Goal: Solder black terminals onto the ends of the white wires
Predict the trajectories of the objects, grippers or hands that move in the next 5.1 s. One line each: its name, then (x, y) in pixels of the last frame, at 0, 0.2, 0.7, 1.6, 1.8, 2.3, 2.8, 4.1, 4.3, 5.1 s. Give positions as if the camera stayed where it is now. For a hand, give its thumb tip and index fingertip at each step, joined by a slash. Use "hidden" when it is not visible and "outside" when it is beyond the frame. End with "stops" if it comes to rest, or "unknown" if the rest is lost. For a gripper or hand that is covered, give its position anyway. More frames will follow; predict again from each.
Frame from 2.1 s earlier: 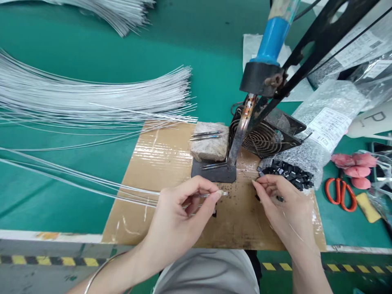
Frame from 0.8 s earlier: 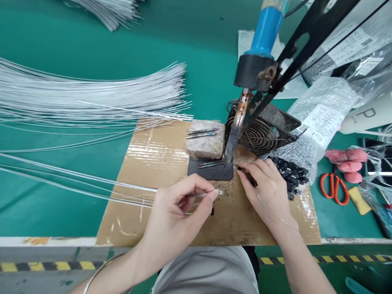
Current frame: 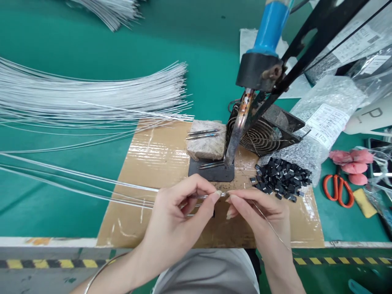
small bunch of white wires: (110, 180) (109, 180) (108, 180) (107, 181) (108, 181) (112, 179) (111, 178) (108, 169) (107, 169) (108, 165)
small black terminal: (226, 194) (225, 194) (224, 195) (236, 191) (236, 193) (227, 196) (226, 196) (220, 177) (220, 176) (222, 170)
thin silver solder wire: (267, 220) (265, 223) (264, 223) (272, 217) (273, 216) (264, 219) (263, 219) (257, 207) (262, 202) (261, 202)
left hand: (213, 193)/(215, 204) (213, 193)/(215, 204) (212, 193)/(215, 204) (211, 191)/(213, 199) (212, 192)/(214, 199) (219, 192)/(220, 205) (218, 194)/(221, 206) (215, 175)/(215, 184) (215, 174)/(216, 182) (218, 168)/(219, 175)
right hand: (230, 196)/(229, 197) (228, 198)/(228, 199) (228, 198)/(228, 199) (238, 191)/(239, 189) (237, 189)/(240, 187) (229, 190)/(229, 192) (229, 190)/(229, 193) (232, 185)/(236, 201) (240, 181)/(243, 195) (239, 178)/(245, 191)

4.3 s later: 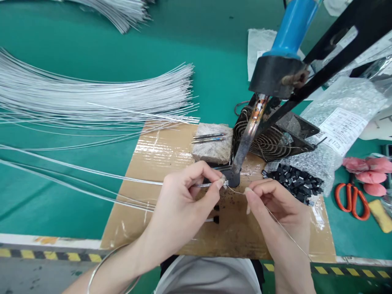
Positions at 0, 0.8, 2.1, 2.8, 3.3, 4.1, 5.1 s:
small bunch of white wires: (111, 176) (113, 172) (108, 170) (106, 170) (103, 170) stops
left hand: (220, 181)/(221, 190) (224, 175)/(225, 183) (223, 175)/(225, 184) (223, 176)/(227, 185) stops

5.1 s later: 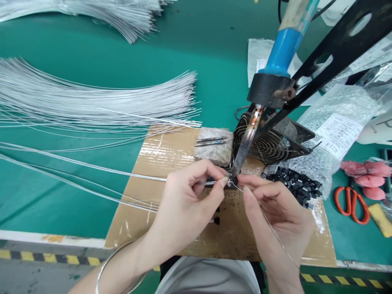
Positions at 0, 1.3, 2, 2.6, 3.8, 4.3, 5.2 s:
small bunch of white wires: (113, 171) (110, 171) (107, 171) (106, 171) (102, 172) (101, 171) (97, 180)
small black terminal: (230, 183) (230, 183) (230, 183) (230, 183) (231, 184) (231, 183) (223, 192)
thin silver solder wire: (267, 220) (263, 220) (262, 223) (262, 224) (261, 227) (262, 227) (272, 231)
left hand: (224, 180)/(227, 189) (222, 180)/(225, 190) (222, 181)/(225, 189) (223, 181)/(225, 189) (223, 181)/(226, 190) (223, 181)/(228, 190) (206, 196)/(216, 203)
right hand: (245, 188)/(249, 205) (242, 191)/(245, 205) (241, 190)/(243, 202) (242, 190)/(243, 201) (239, 192)/(241, 200) (239, 193)/(241, 200) (312, 189)/(301, 190)

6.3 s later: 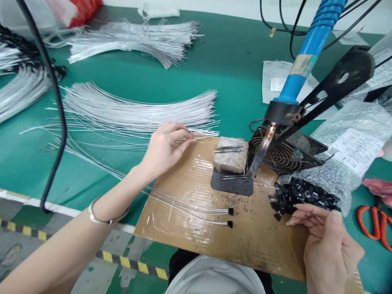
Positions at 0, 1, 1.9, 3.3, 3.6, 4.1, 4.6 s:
small bunch of white wires: (144, 128) (153, 160) (158, 160) (168, 163) (166, 164) (167, 165) (169, 165)
thin silver solder wire: (315, 216) (271, 239) (273, 237) (278, 229) (278, 230) (279, 232) (275, 229)
left hand: (192, 138)/(192, 143) (227, 206)/(222, 217) (236, 205)/(235, 218) (238, 200)/(235, 213) (237, 198)/(234, 210) (237, 198)/(236, 210) (237, 196)/(237, 207)
right hand: (333, 211)/(300, 210) (239, 220)/(240, 232) (250, 209)/(243, 219) (245, 204)/(242, 207) (246, 203)/(241, 204) (248, 201)/(242, 203) (245, 201)/(241, 201)

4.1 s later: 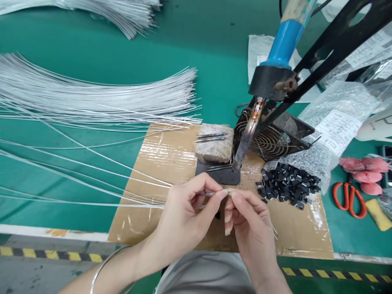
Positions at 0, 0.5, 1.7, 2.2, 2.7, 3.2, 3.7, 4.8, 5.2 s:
small bunch of white wires: (110, 163) (111, 164) (112, 167) (113, 167) (115, 167) (116, 167) (119, 167) (121, 161) (121, 160)
small black terminal: hidden hidden hidden (261, 183) (264, 183) (255, 191) (233, 195) (229, 181) (230, 176)
thin silver solder wire: (267, 223) (263, 220) (269, 224) (284, 214) (297, 217) (289, 214) (273, 218) (267, 219) (266, 216)
left hand: (223, 191)/(222, 203) (223, 189)/(223, 201) (222, 191)/(222, 200) (220, 188)/(220, 197) (219, 191)/(222, 198) (219, 191)/(220, 199) (225, 192)/(227, 204) (224, 180)/(225, 188) (225, 174)/(226, 182)
right hand: (234, 194)/(228, 196) (231, 194)/(227, 193) (235, 194)/(230, 198) (258, 186)/(256, 180) (265, 185)/(268, 182) (254, 188)/(256, 191) (236, 189)/(235, 190) (252, 192)/(252, 206) (246, 191)/(251, 202)

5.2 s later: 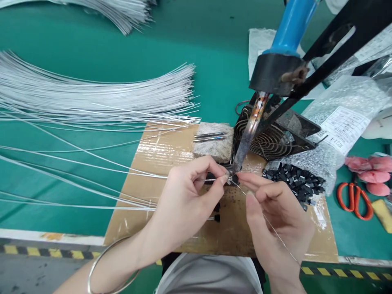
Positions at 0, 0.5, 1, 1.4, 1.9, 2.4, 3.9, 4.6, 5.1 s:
small bunch of white wires: (110, 163) (109, 162) (109, 162) (109, 162) (105, 162) (104, 162) (98, 162) stops
right hand: (246, 194)/(252, 207) (247, 191)/(252, 202) (246, 192)/(254, 204) (246, 190)/(254, 202) (246, 191)/(253, 204) (243, 191)/(250, 204) (243, 189)/(249, 199) stops

